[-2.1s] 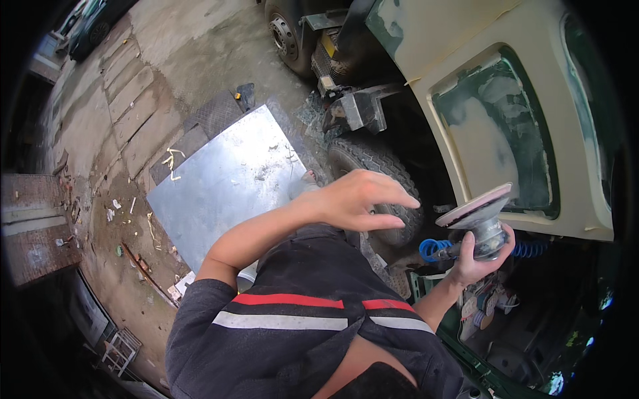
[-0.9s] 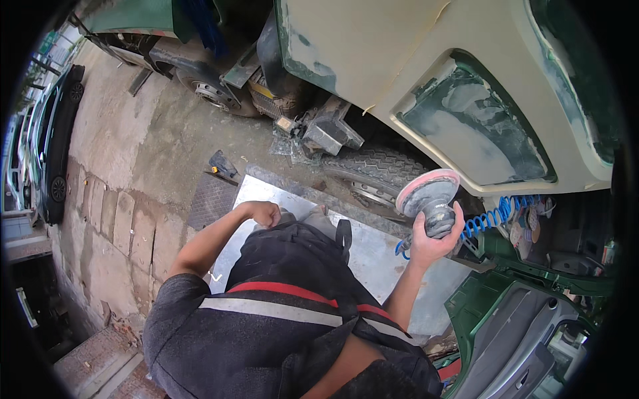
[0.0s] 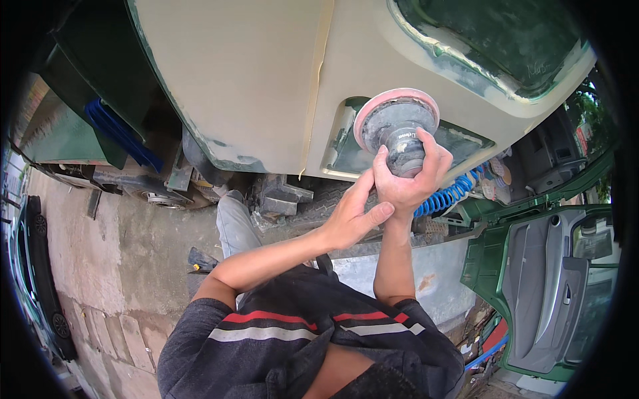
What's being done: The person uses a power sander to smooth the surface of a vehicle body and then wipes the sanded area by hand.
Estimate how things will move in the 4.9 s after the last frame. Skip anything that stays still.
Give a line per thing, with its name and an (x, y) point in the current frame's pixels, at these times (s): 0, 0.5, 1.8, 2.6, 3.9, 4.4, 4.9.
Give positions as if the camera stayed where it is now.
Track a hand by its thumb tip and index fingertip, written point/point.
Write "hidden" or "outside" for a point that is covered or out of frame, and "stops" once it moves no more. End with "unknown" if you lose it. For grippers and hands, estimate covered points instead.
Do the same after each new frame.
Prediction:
air orbital sander with pink pad: (399, 133) (397, 124) (376, 103) (388, 64) (405, 33) (412, 5) outside
left hand: (392, 209)/(384, 162) (392, 182)/(387, 152) (364, 144)/(362, 124) (380, 102)/(386, 105) (389, 74)/(393, 88) (399, 38)/(407, 63) outside/(439, 20)
right hand: (384, 154)/(415, 136) (384, 138)/(416, 123) (352, 119)/(385, 104) (369, 87)/(400, 60) (382, 55)/(413, 29) (392, 30)/outside outside

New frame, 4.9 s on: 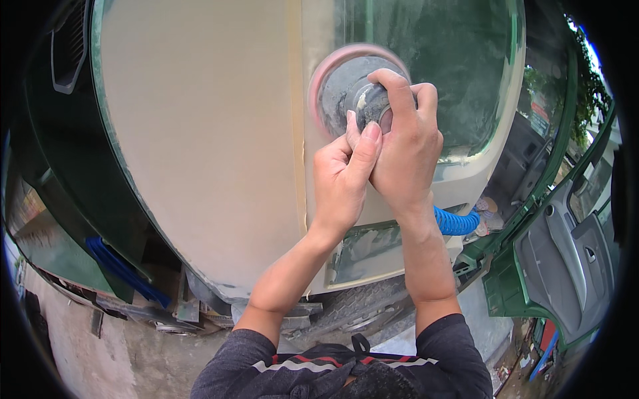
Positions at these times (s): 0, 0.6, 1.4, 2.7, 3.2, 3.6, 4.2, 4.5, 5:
air orbital sander with pink pad: (361, 96) (362, 115) (355, 117) (360, 151) (356, 176) (373, 192) (363, 190) (385, 198) (381, 205)
left hand: (370, 132)/(387, 152) (369, 151)/(385, 161) (362, 162)/(378, 174) (357, 196)/(374, 200) (352, 219)/(367, 217) (373, 231)/(378, 231) (362, 228)/(365, 230) (387, 234)/(384, 234) (377, 239)/(377, 240)
right hand: (360, 127)/(375, 83) (358, 143)/(370, 101) (352, 148)/(364, 112) (359, 182)/(356, 146) (351, 206)/(349, 176) (365, 214)/(379, 190) (352, 213)/(371, 188) (373, 215)/(394, 196) (366, 220)/(388, 202)

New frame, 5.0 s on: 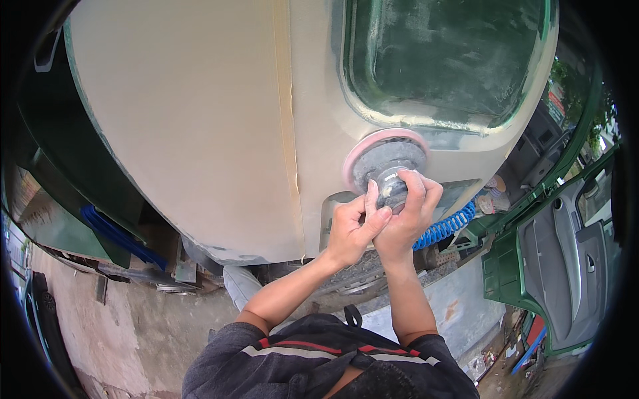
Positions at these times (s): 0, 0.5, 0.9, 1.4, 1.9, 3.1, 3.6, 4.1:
air orbital sander with pink pad: (387, 170) (374, 168) (381, 179) (404, 178) (344, 154) (361, 149) (384, 164) (374, 154)
left hand: (380, 208)/(380, 209) (365, 208)/(369, 198) (372, 215)/(374, 206) (396, 215)/(395, 210) (330, 205)/(344, 197) (354, 202)/(363, 192) (377, 205)/(379, 199) (373, 199)/(374, 199)
right hand: (369, 185)/(396, 168) (354, 185)/(378, 163) (362, 194)/(388, 174) (388, 194)/(414, 179) (333, 190)/(350, 158) (347, 182)/(368, 154) (362, 181)/(389, 159) (359, 175)/(386, 150)

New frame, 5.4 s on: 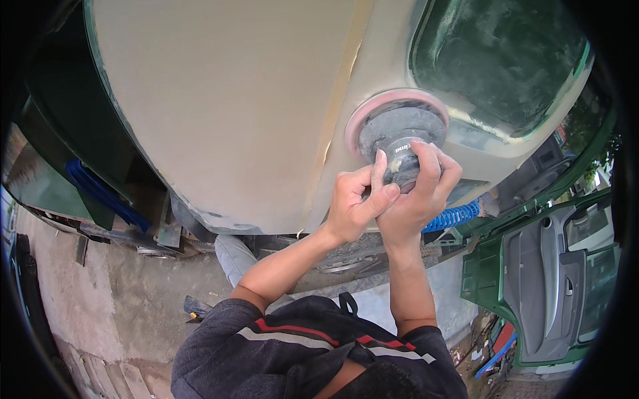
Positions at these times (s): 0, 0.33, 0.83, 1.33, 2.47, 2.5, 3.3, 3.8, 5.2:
air orbital sander with pink pad: (399, 141) (398, 148) (386, 161) (369, 183) (447, 176) (437, 173) (368, 158) (368, 159) (419, 157)
left hand: (390, 192)/(387, 189) (384, 201)/(388, 190) (377, 210)/(386, 196) (354, 225)/(371, 207) (432, 209)/(421, 204) (423, 209)/(414, 204) (352, 201)/(363, 187) (358, 204)/(367, 194) (410, 198)/(402, 196)
right hand: (375, 162)/(407, 142) (374, 170)/(399, 152) (369, 184)/(380, 169) (358, 206)/(357, 191) (436, 182)/(463, 179) (424, 182)/(453, 178) (360, 189)/(377, 164) (362, 192)/(380, 166) (404, 172)/(433, 160)

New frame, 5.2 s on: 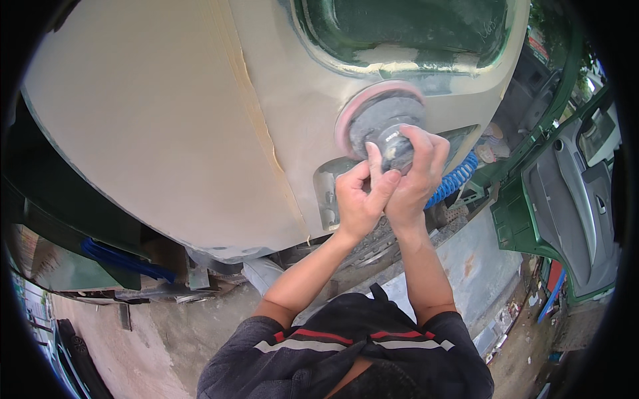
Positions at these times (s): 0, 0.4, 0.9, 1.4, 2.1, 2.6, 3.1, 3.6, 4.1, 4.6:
air orbital sander with pink pad: (384, 128) (376, 126) (344, 111) (336, 60) (344, 100) (345, 99) (348, 127) (351, 156) (365, 160) (370, 145)
left hand: (390, 173)/(385, 173) (377, 172)/(377, 172) (359, 161)/(363, 163) (346, 115)/(362, 128) (352, 152)/(365, 152) (359, 155)/(371, 147) (359, 175)/(366, 158) (358, 194)/(363, 175) (371, 199)/(374, 185) (369, 188)/(372, 174)
right hand: (373, 149)/(397, 125) (359, 148)/(385, 123) (337, 136)/(365, 104) (327, 90)/(355, 46) (335, 128)/(353, 92) (340, 128)/(356, 92) (338, 150)/(352, 124) (340, 173)/(353, 150) (353, 177)/(369, 156) (354, 166)/(371, 142)

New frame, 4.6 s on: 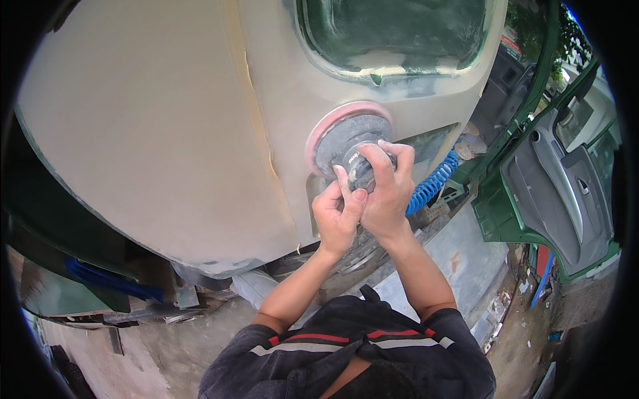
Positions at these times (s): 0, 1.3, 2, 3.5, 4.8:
air orbital sander with pink pad: (354, 148) (333, 140) (337, 172) (331, 212) (393, 136)
left hand: (357, 190)/(358, 176) (352, 187)/(351, 179) (348, 213)/(350, 188) (339, 242)/(343, 212) (396, 171)/(382, 177)
right hand: (341, 170)/(357, 144) (329, 169)/(347, 144) (331, 193)/(335, 176) (334, 234)/(320, 231) (373, 153)/(402, 134)

